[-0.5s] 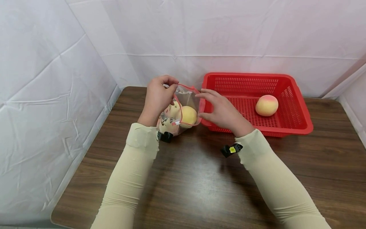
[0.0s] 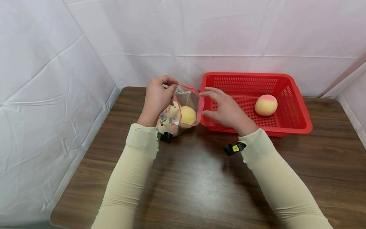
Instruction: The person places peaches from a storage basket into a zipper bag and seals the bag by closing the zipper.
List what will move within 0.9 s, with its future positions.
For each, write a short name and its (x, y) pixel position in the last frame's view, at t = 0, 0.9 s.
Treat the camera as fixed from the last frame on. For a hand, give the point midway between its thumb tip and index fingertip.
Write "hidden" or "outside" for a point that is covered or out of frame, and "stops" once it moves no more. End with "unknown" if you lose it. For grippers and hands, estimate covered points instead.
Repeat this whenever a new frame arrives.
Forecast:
right hand: (198, 105) (217, 97)

